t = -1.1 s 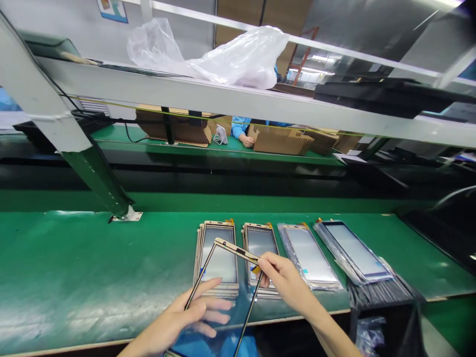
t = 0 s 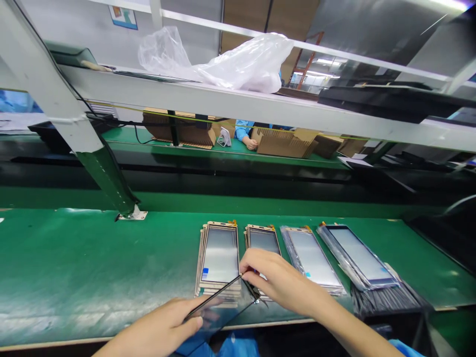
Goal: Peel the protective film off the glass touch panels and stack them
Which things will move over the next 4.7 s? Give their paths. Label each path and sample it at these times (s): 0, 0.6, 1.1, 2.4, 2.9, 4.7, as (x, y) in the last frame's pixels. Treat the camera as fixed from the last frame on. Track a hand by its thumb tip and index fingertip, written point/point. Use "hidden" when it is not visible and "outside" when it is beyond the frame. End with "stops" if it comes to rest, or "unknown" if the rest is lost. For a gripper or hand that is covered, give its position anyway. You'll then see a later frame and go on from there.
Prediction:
black-framed glass touch panel: (208, 319) (207, 317) (203, 312) (213, 244) (208, 252) (174, 244)
left hand: (203, 318)/(221, 295) (202, 310)/(220, 295) (203, 300)/(217, 287) (202, 244)/(205, 228) (195, 256)/(200, 235) (187, 265)/(167, 242)
right hand: (247, 272)/(246, 281) (262, 282)/(258, 291) (282, 260)/(281, 252) (346, 322)/(341, 324) (251, 283)/(250, 291) unknown

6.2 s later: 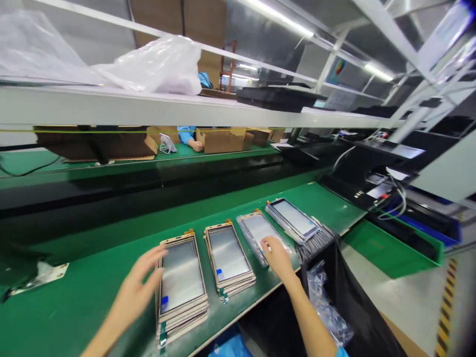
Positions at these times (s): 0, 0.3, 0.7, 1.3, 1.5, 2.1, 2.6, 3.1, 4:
black-framed glass touch panel: (261, 232) (261, 232) (261, 232) (261, 232) (268, 234) (264, 231) (245, 241) (205, 257) (215, 258)
clear plastic protective film: hidden hidden hidden hidden hidden (264, 231) (245, 241) (207, 256) (216, 257)
left hand: (162, 269)/(166, 254) (250, 239)/(250, 235) (245, 218)/(241, 213) (245, 235)/(244, 226) (245, 236)/(244, 228) (255, 243)/(252, 232) (227, 232)/(240, 224) (190, 249)/(206, 237) (212, 285)/(206, 245)
right hand: (262, 241)/(261, 244) (264, 228)/(264, 224) (244, 229)/(246, 227) (244, 225)/(246, 224) (243, 225)/(246, 223) (249, 209)/(252, 214) (264, 204)/(264, 213) (204, 309)/(199, 307) (213, 282)/(209, 293)

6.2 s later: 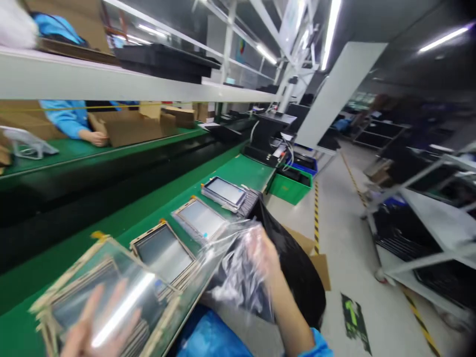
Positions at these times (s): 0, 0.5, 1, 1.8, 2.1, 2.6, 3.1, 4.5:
black-framed glass touch panel: hidden hidden (120, 338) outside outside outside outside outside

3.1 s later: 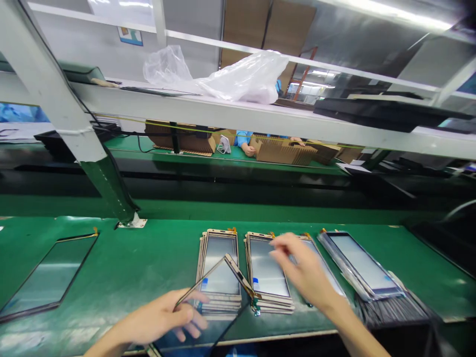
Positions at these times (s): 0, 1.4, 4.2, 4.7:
black-framed glass touch panel: (202, 315) (231, 259) (135, 268) (135, 268)
left hand: (196, 309)/(208, 301) (220, 260)/(218, 244) (120, 274)/(109, 259) (264, 259)/(260, 250)
right hand: (279, 249)/(276, 249) (330, 329)/(318, 326) (307, 288)/(304, 286) (284, 271)/(281, 264)

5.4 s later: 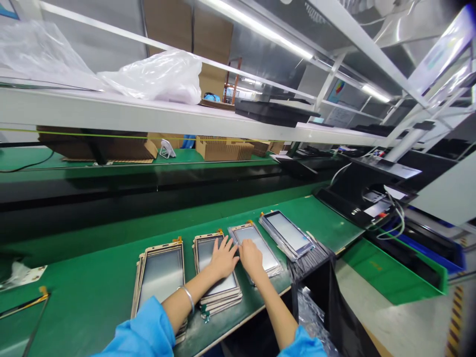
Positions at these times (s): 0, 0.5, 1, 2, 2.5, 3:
black-framed glass touch panel: (257, 247) (252, 248) (241, 254) (191, 285) (185, 281) (175, 279)
clear plastic protective film: hidden (252, 248) (239, 255) (185, 287) (180, 284) (247, 211)
right hand: (242, 246)/(241, 250) (245, 234)/(249, 244) (259, 240)/(261, 255) (177, 344)/(166, 334) (184, 330)/(172, 331) (267, 207)/(264, 218)

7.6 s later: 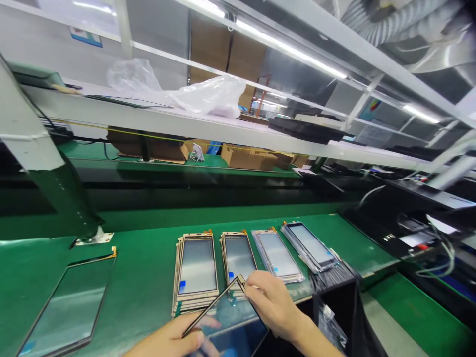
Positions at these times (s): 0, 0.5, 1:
black-framed glass touch panel: (223, 327) (199, 298) (205, 285)
left hand: (208, 332)/(219, 327) (188, 297)/(198, 293) (196, 304)/(210, 280)
right hand: (251, 293)/(244, 301) (269, 245)/(267, 248) (239, 254)/(238, 264)

